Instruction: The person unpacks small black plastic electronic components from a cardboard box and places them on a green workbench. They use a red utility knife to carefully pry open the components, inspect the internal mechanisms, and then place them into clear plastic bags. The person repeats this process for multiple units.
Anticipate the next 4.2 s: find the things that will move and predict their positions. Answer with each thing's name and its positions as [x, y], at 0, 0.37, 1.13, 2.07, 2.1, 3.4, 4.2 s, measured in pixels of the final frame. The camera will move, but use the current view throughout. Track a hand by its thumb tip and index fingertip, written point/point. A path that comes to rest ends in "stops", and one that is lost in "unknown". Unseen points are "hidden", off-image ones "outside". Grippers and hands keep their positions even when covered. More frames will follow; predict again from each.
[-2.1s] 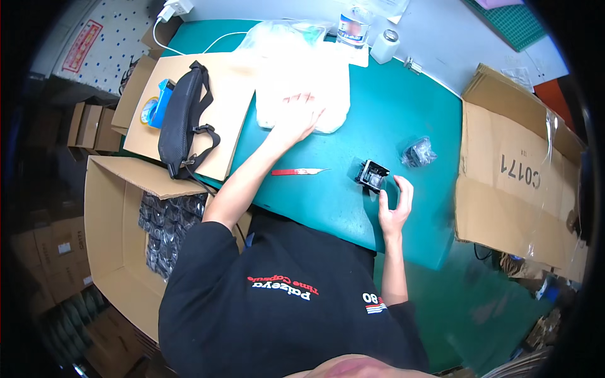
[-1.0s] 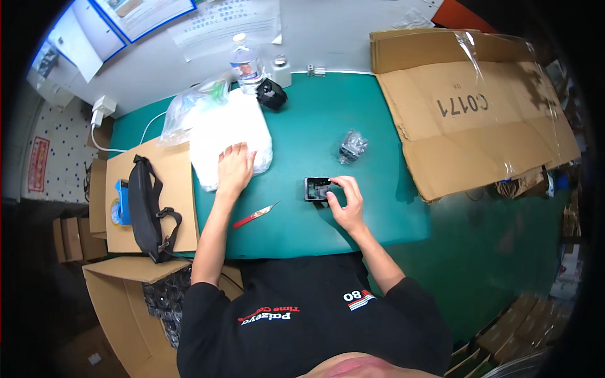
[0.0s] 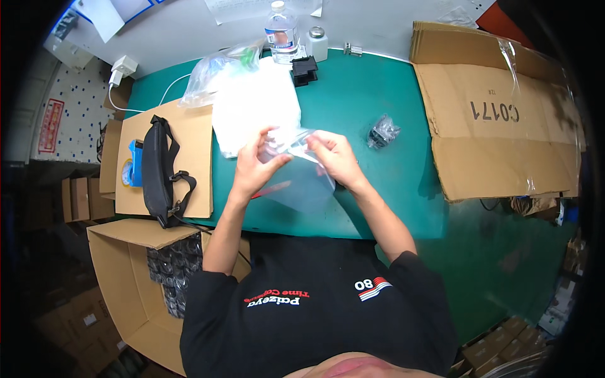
clear plastic bag: [301, 170] [306, 164] [271, 162] [266, 183] [273, 183] [313, 173] [312, 180]
left hand: [285, 147]/[279, 131] [273, 158]/[279, 159] [204, 164]/[213, 163] [259, 170]/[258, 169] [272, 167]/[270, 166] [295, 167]/[291, 156] [307, 174]/[299, 170]
right hand: [307, 141]/[307, 155] [331, 145]/[334, 170] [312, 135]/[318, 131] [259, 193]/[269, 178] [263, 200]/[274, 185] [334, 167]/[337, 163] [323, 177]/[325, 173]

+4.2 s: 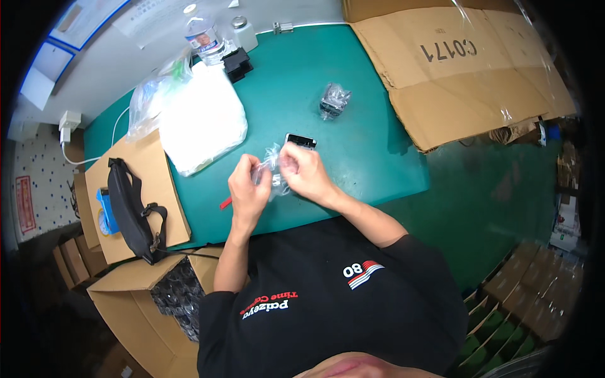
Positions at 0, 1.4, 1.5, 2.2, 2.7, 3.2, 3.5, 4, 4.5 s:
black plastic housing: [301, 143] [299, 164] [314, 168] [284, 168] [263, 150] [295, 147] [291, 152] [286, 172] [291, 170]
clear plastic bag: [273, 172] [319, 137] [298, 136] [282, 149] [269, 145] [288, 148] [286, 155] [283, 169] [289, 168]
left hand: [267, 167]/[257, 166] [297, 185]/[278, 158] [307, 185]/[290, 163] [282, 183]/[267, 166] [276, 160]/[248, 151] [266, 160]/[256, 153] [262, 162]/[262, 162] [257, 161]/[257, 156] [291, 190]/[287, 170]
right hand: [284, 166]/[285, 160] [332, 143]/[327, 134] [320, 145]/[310, 137] [310, 150]/[304, 139] [283, 181]/[286, 170] [306, 146]/[316, 153] [307, 144]/[308, 137] [300, 190]/[298, 160] [302, 171]/[298, 161]

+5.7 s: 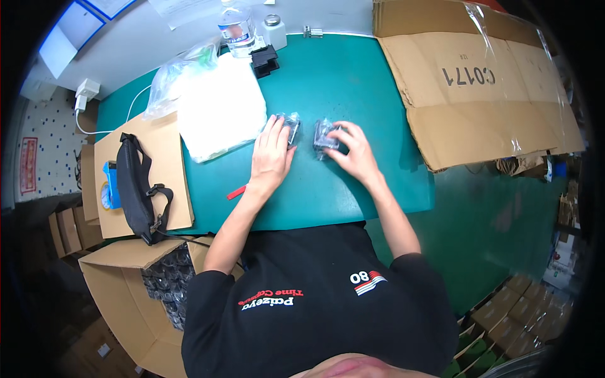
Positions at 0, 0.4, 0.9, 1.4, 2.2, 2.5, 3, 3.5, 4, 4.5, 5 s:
black plastic housing: [287, 129] [291, 134] [291, 132] [161, 320] hidden hidden hidden hidden hidden hidden hidden
clear plastic bag: [288, 127] [292, 131] [291, 131] [160, 319] hidden hidden hidden hidden hidden hidden hidden
bagged black plastic component: [328, 138] [316, 139] [314, 137] [153, 299] hidden hidden hidden hidden hidden hidden hidden
black plastic housing: [265, 61] [265, 61] [265, 61] [265, 61] [265, 61] [265, 61] [265, 61] [265, 61] [265, 61] [265, 61] [276, 70]
left hand: [291, 148]/[287, 128] [298, 155]/[300, 131] [314, 152]/[312, 139] [161, 338]/[145, 307] [162, 303]/[160, 307] [160, 301]/[153, 311] [161, 304]/[166, 318] [159, 306]/[168, 320] [161, 307]/[167, 320] [135, 329]/[132, 328] [228, 211]/[224, 201]
right hand: [330, 151]/[332, 136] [316, 154]/[323, 125] [344, 140]/[350, 115] [355, 115]/[355, 109] [349, 117]/[348, 112] [348, 118]/[348, 112] [346, 119]/[346, 113] [347, 120]/[347, 114] [336, 114]/[336, 108] [291, 58]/[302, 33] [285, 65]/[280, 57]

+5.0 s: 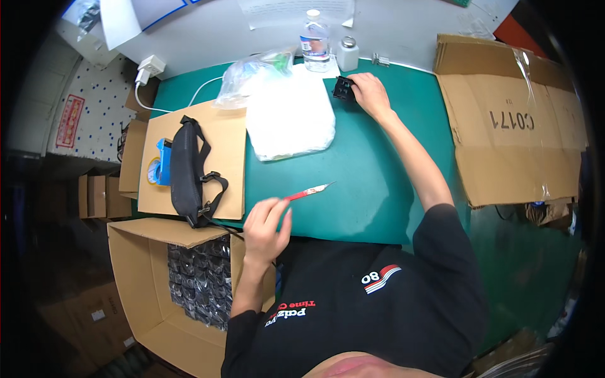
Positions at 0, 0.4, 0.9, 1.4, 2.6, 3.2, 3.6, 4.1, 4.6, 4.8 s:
black plastic housing: [345, 90] [375, 172] [375, 182] [384, 174] [381, 186] stops
red utility knife: [307, 192] [318, 201] [327, 193] [335, 194] [356, 194] [359, 199] stops
left hand: [286, 211]/[286, 201] [313, 205]/[311, 197] [323, 198]/[321, 194] [332, 198]/[329, 194] [355, 198]/[353, 193] stops
right hand: [353, 87]/[350, 79] [382, 164]/[380, 157] [381, 179]/[384, 171] [385, 196]/[395, 173] [364, 200]/[376, 171] stops

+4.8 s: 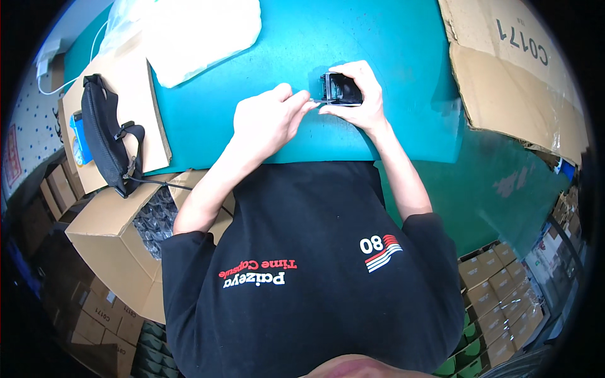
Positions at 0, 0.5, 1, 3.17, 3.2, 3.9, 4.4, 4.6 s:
black plastic housing: [341, 89] [341, 91] [341, 90] [351, 149] [352, 149] [369, 141] [363, 141] [359, 141]
red utility knife: [313, 102] [312, 96] [313, 80] [328, 124] [328, 125] [307, 122] [326, 146] [325, 148]
left hand: [309, 106]/[308, 97] [309, 99]/[303, 95] [307, 83]/[302, 79] [310, 129]/[327, 108] [311, 129]/[328, 108] [309, 129]/[315, 104] [304, 161]/[310, 139] [306, 164]/[311, 140]
right hand: [318, 109]/[331, 71] [318, 111]/[335, 69] [317, 110]/[337, 73] [399, 177]/[339, 92] [401, 177]/[340, 91] [418, 191]/[368, 87] [361, 219]/[381, 115] [357, 216]/[375, 115]

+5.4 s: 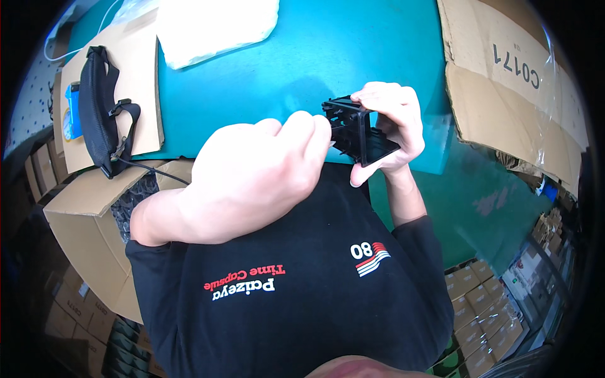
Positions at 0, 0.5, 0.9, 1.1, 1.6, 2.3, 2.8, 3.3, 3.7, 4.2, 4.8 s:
black plastic housing: [357, 130] [381, 105] [356, 101] [354, 103] [351, 107] [362, 111] [357, 137] [348, 161] stops
red utility knife: [322, 127] [314, 122] [324, 116] [324, 115] [327, 120] [280, 111] [266, 134] [289, 165] [282, 164] [283, 167] [283, 161]
left hand: [298, 147]/[306, 132] [302, 130]/[318, 98] [313, 120]/[325, 94] [314, 120]/[324, 94] [318, 123]/[322, 101] [320, 138]/[316, 76] [322, 168]/[301, 76] [300, 173]/[335, 146] [301, 173]/[326, 146] [301, 175]/[327, 150] [304, 174]/[323, 141]
right hand: [339, 186]/[363, 100] [445, 106]/[379, 71] [400, 74]/[342, 76] [401, 73]/[341, 74] [395, 74]/[334, 80] [411, 132]/[380, 62] [340, 175]/[374, 101] [330, 210]/[361, 120] stops

